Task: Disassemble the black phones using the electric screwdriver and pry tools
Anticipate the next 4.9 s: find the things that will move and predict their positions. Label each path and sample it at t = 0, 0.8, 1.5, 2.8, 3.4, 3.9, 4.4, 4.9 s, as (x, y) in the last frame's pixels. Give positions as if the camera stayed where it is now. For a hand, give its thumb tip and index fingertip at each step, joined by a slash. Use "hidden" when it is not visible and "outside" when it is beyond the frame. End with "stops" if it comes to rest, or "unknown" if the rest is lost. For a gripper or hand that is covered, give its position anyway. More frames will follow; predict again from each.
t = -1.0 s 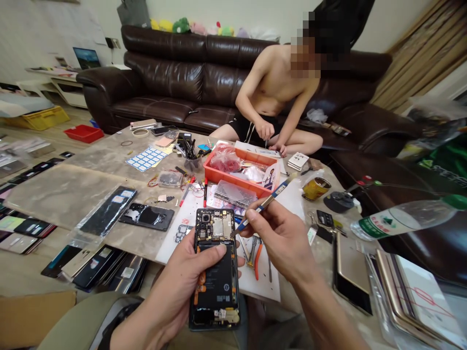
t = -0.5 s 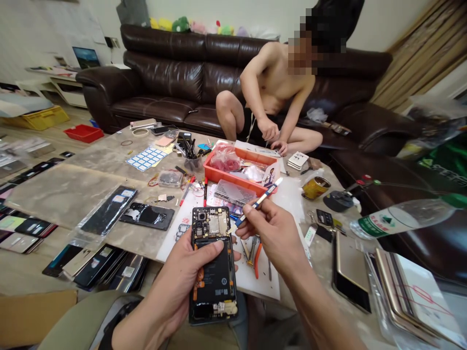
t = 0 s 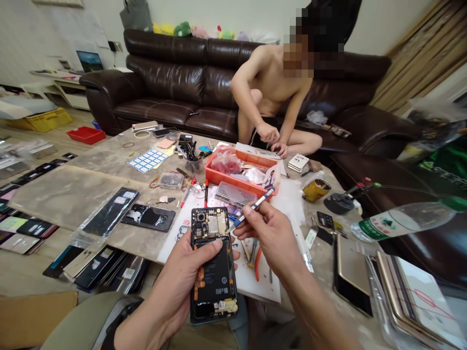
opened black smartphone: (213, 264) (212, 264) (212, 265) (211, 269) (217, 280) (215, 272) (215, 274) (218, 275)
blue metal pry tool: (252, 209) (253, 209) (246, 211) (266, 221) (272, 201) (261, 209) (299, 205) (280, 222)
phone motherboard: (212, 224) (211, 222) (212, 223) (216, 228) (225, 236) (216, 235) (242, 204) (225, 220)
left hand: (226, 239)/(218, 225) (226, 238)/(217, 225) (226, 240)/(218, 225) (222, 237)/(220, 239) (232, 247)/(228, 245) (228, 245)/(226, 235) (229, 245)/(225, 240) (229, 247)/(226, 232)
right hand: (242, 204)/(242, 214) (244, 204)/(243, 212) (238, 206)/(242, 219) (246, 219)/(239, 216) (256, 208)/(249, 212) (232, 236)/(230, 230) (254, 206)/(255, 201) (239, 219)/(235, 214)

